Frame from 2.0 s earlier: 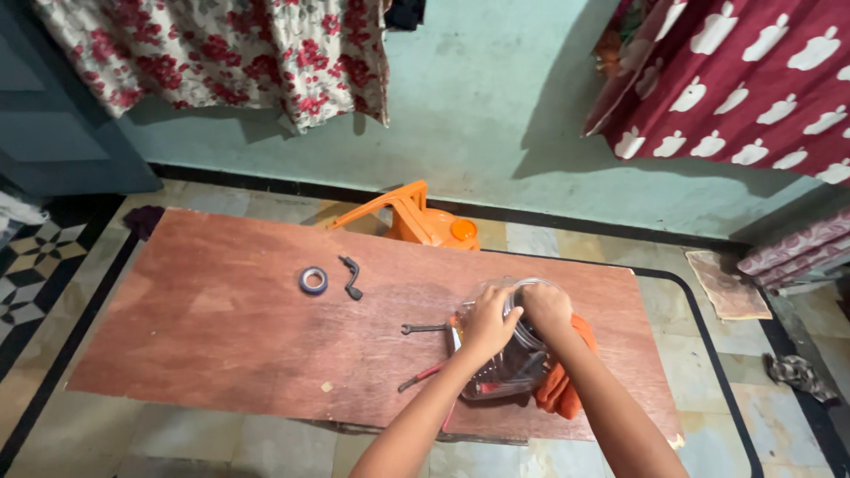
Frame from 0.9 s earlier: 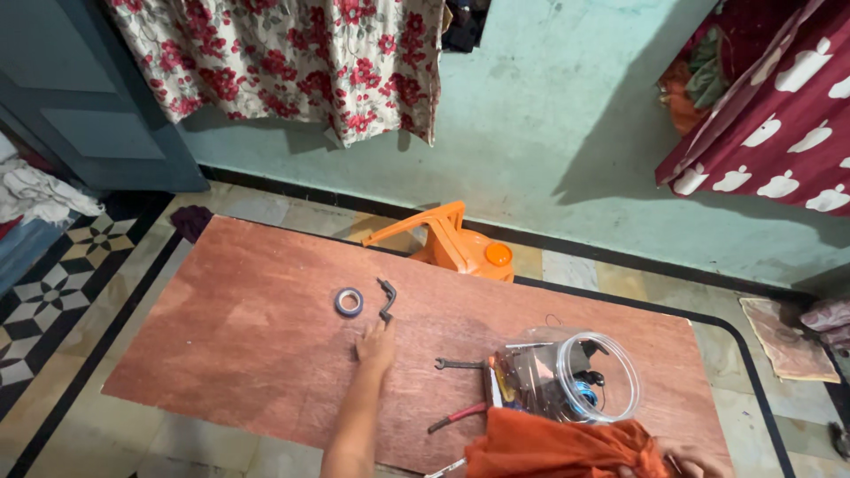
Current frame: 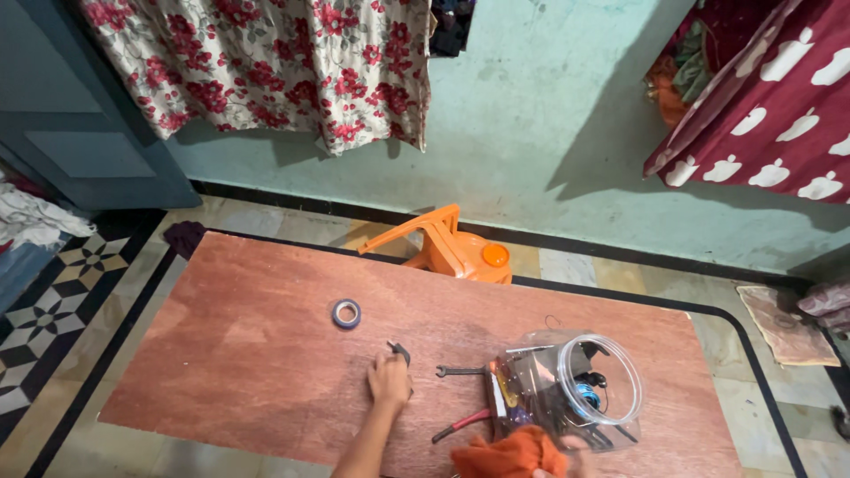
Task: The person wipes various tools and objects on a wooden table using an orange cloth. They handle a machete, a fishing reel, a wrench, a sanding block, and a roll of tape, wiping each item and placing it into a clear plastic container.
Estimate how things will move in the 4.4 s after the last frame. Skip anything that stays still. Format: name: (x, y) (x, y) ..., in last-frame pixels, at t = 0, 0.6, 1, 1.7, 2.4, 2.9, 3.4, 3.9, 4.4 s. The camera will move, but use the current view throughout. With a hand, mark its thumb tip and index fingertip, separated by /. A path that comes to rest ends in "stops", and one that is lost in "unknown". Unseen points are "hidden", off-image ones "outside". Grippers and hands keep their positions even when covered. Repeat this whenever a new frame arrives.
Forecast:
orange cloth: (511, 455) (497, 428) (483, 433) (484, 462) (465, 393) (449, 453) outside (480, 473) outside
black bent metal tool: (400, 353) (451, 405) (479, 453) (480, 458) (472, 449) (465, 442) outside outside outside
left hand: (408, 373)/(400, 361) (440, 416)/(449, 416) (457, 428)/(458, 452) (454, 430)/(452, 435) (442, 372)/(457, 369) (437, 395)/(439, 382) (453, 426)/(477, 418) (461, 422)/(479, 419) (548, 391)/(563, 386)
right hand: (517, 432)/(496, 411) (543, 419)/(536, 394) (515, 437)/(509, 414) (530, 430)/(523, 411) (466, 398)/(468, 390) (461, 458)/(453, 445) (477, 464)/(478, 456) (490, 454)/(509, 430) (514, 472)/(526, 443)

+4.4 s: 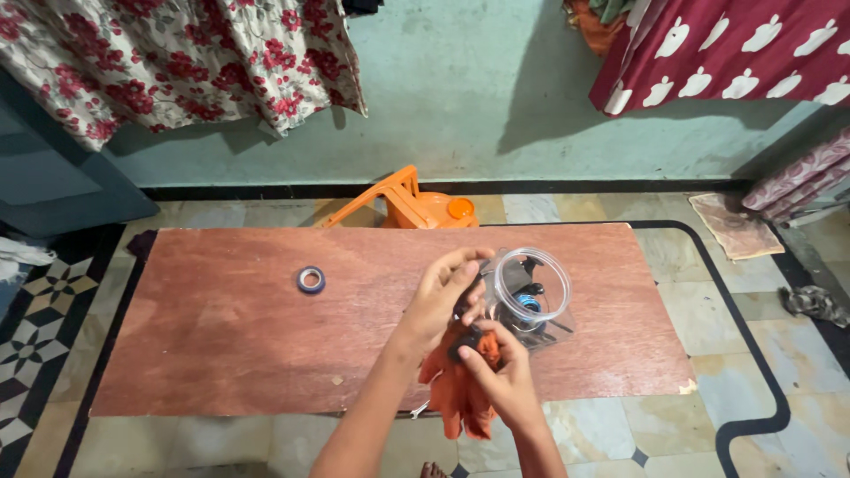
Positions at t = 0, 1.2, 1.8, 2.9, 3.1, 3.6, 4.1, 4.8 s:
orange cloth: (461, 385) (501, 382) (546, 381) (476, 370) (467, 363) (453, 340) (451, 324) (405, 364)
black bent metal tool: (467, 319) (528, 268) (533, 268) hidden hidden hidden hidden hidden
blue tape roll: (311, 280) (311, 280) (311, 280) (311, 280) (311, 280) (311, 267) (358, 285) (399, 297)
left hand: (473, 267)/(489, 264) (540, 268)/(535, 269) (542, 289)/(539, 284) (367, 286)/(357, 266) (341, 296)/(325, 277) (332, 293)/(322, 270) (367, 292)/(360, 287) (421, 320)/(410, 278)
right hand: (466, 348)/(473, 324) (581, 312)/(544, 314) (610, 331)/(584, 335) (510, 350)/(521, 327) (491, 353)/(493, 314) (449, 334)/(428, 310) (474, 300)/(456, 284) (414, 336)/(417, 309)

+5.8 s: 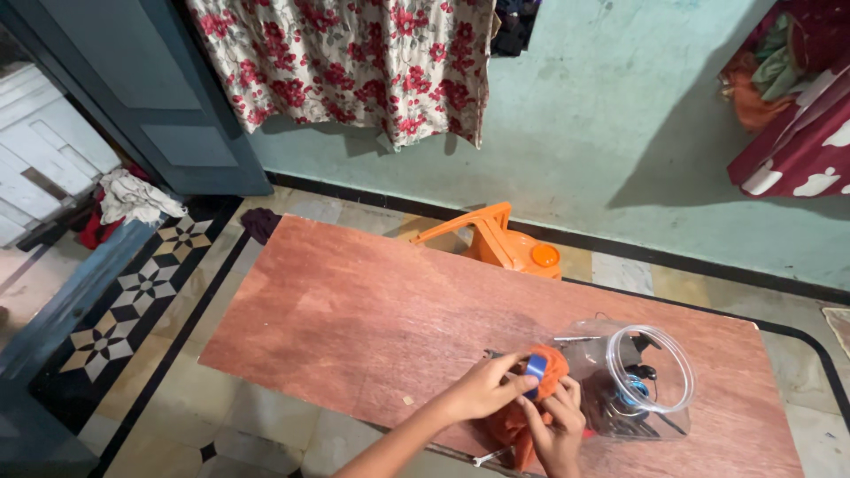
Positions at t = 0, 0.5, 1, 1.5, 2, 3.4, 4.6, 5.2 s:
orange cloth: (521, 414) (512, 427) (515, 416) (511, 437) (545, 417) (535, 415) (593, 461) outside
blue tape roll: (533, 373) (541, 388) (535, 368) (544, 377) (553, 389) (610, 388) (728, 431) outside
left hand: (534, 381)/(539, 354) (520, 391)/(553, 387) (535, 383)/(537, 356) (510, 395)/(529, 405) (548, 442)/(547, 376) (556, 408)/(559, 390) (599, 421)/(601, 411) (645, 463)/(641, 440)
right hand: (522, 402)/(530, 395) (562, 393)/(540, 375) (529, 404)/(532, 379) (553, 388)/(534, 385) (556, 390)/(545, 380) (566, 431)/(531, 402) (614, 442)/(631, 416) outside

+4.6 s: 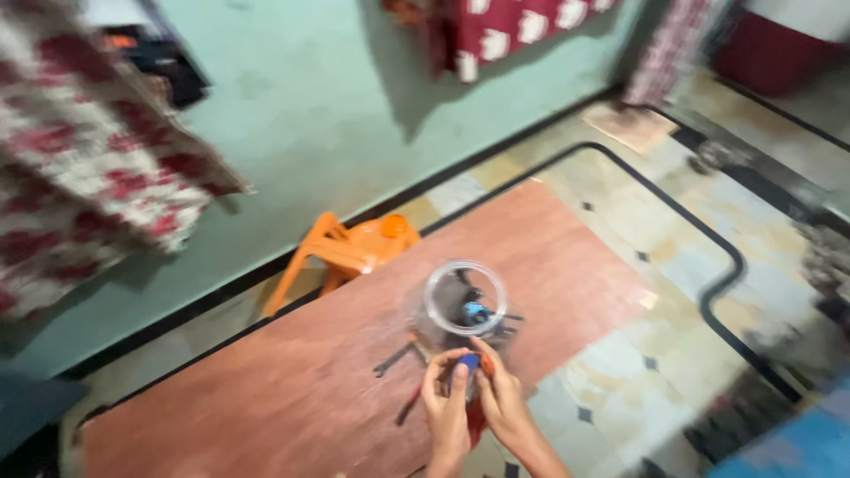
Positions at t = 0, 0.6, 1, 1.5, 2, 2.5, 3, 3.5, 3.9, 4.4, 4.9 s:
orange cloth: (478, 405) (514, 416) (512, 400) (504, 389) (499, 380) (508, 367) (509, 384) (486, 389) (496, 384) (455, 420) (487, 378)
blue tape roll: (464, 364) (557, 350) (506, 348) (460, 313) (458, 294) (418, 302) stops
clear plastic container: (461, 312) (461, 312) (461, 312) (461, 312) (461, 312) (461, 312) (461, 312) (457, 328) (450, 333) stops
red-handled pliers: (413, 400) (413, 400) (413, 400) (413, 400) (413, 400) (413, 400) (431, 397) (427, 399) (365, 410) (422, 440) (418, 459)
left hand: (459, 371)/(459, 359) (509, 370)/(498, 354) (477, 354)/(471, 343) (454, 335)/(443, 312) (457, 304)/(451, 283) (401, 308)/(399, 302) (408, 397)/(410, 387) (409, 397)/(405, 400) (349, 409)/(344, 409) (387, 439)/(383, 442) (384, 452)/(389, 452)
right hand: (481, 376)/(478, 344) (522, 375)/(530, 367) (522, 360)/(514, 356) (499, 335)/(501, 315) (482, 302)/(486, 297) (507, 300)/(503, 298) (520, 334)/(514, 336) (475, 346)/(485, 310) (451, 369)/(467, 332) (487, 370)/(480, 353) (529, 331)/(522, 314)

